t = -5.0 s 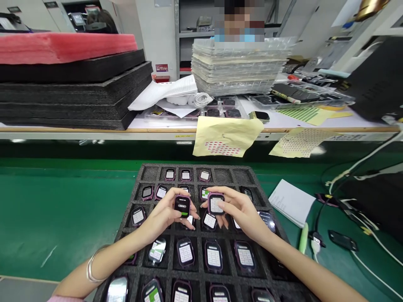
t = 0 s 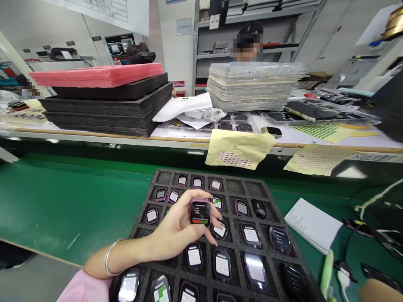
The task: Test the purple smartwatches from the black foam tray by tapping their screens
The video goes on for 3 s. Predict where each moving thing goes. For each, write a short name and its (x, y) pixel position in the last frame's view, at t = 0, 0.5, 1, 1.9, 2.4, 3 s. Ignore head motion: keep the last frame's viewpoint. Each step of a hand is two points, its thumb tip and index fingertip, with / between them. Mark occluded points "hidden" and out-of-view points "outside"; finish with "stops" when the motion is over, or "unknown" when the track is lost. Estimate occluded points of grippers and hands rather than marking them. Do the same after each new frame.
purple smartwatch: (200, 212) (192, 209) (192, 213) (194, 216) (194, 217) (209, 214)
purple smartwatch: hidden (284, 226) (243, 227) (235, 223) (232, 223) (255, 182)
left hand: (210, 224)/(211, 199) (201, 220)/(202, 193) (200, 219)/(200, 196) (206, 228)/(205, 201) (207, 232)/(206, 200) (221, 235)/(215, 192)

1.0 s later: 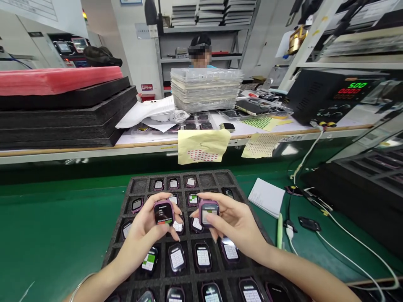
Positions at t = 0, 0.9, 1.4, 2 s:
purple smartwatch: (164, 213) (165, 215) (166, 216) (182, 210)
purple smartwatch: (209, 213) (203, 211) (201, 212) (221, 170)
left hand: (171, 217)/(171, 195) (177, 224)/(175, 199) (178, 228)/(176, 197) (194, 226)/(186, 188)
right hand: (205, 214)/(198, 195) (202, 208)/(193, 192) (200, 222)/(192, 191) (217, 178)/(214, 165)

